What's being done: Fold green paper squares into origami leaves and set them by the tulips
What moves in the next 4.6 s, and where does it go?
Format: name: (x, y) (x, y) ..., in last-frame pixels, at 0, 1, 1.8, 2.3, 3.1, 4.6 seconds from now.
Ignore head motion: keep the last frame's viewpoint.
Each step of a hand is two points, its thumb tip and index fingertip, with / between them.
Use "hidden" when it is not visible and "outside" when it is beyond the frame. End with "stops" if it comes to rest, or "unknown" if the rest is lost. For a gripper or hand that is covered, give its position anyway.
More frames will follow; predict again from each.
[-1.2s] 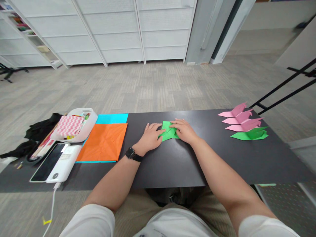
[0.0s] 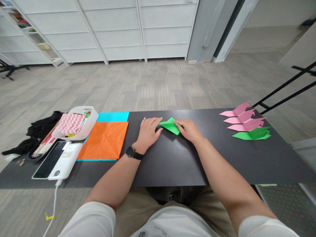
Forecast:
left hand: (161, 128)/(163, 119) (163, 128)/(162, 123) (164, 134)/(168, 130) (161, 134)/(169, 132) (164, 135)/(169, 134) (169, 140)/(171, 134)
right hand: (176, 125)/(171, 124) (173, 126)/(172, 124) (178, 125)/(173, 122) (178, 129)/(170, 129) (177, 130)/(172, 130) (172, 130)/(171, 127)

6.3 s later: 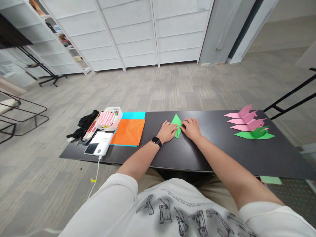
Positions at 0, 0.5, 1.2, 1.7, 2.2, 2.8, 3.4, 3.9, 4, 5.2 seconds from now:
left hand: (175, 131)/(178, 131) (175, 131)/(179, 130) (166, 127)/(171, 123) (167, 128)/(172, 125) (171, 128)/(174, 128) (173, 130)/(174, 129) (174, 131)/(173, 130) (174, 133)/(175, 131) (174, 135)/(175, 133) (175, 141)/(175, 132)
right hand: (181, 127)/(181, 126) (179, 136)/(181, 126) (181, 135)/(177, 131) (182, 134)/(179, 129) (183, 134)/(178, 132) (182, 137)/(177, 137) (181, 138)/(175, 134) stops

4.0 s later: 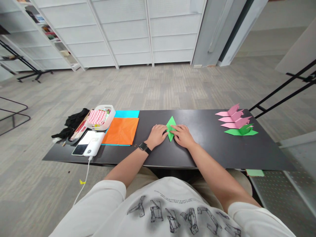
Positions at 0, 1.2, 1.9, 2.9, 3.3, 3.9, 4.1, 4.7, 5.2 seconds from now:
right hand: (175, 136)/(169, 133) (175, 135)/(168, 132) (175, 135)/(168, 132) (175, 132)/(173, 129) (176, 132)/(174, 129) (177, 133)/(172, 132) (178, 134)/(172, 133) (174, 135)/(171, 134) (178, 133)/(177, 134)

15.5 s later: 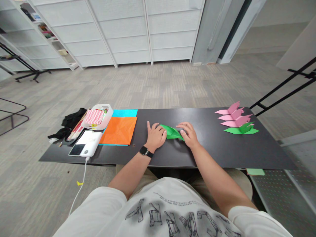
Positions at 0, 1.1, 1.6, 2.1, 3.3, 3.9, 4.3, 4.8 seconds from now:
green folded origami paper: (172, 133) (170, 128) (172, 129) (170, 128) (171, 129) (173, 126) stops
left hand: (165, 132)/(167, 133) (167, 133)/(166, 134) (166, 132)/(168, 132) (166, 137)/(171, 137) (165, 137)/(171, 138) (170, 138)/(174, 135) (170, 136)/(172, 133) (166, 133)/(168, 132)
right hand: (180, 130)/(176, 127) (177, 131)/(174, 131) (174, 135)/(172, 136) (173, 136)/(171, 137) (182, 127)/(182, 130) (176, 132)/(174, 133) (174, 133)/(172, 134) (173, 134)/(172, 134)

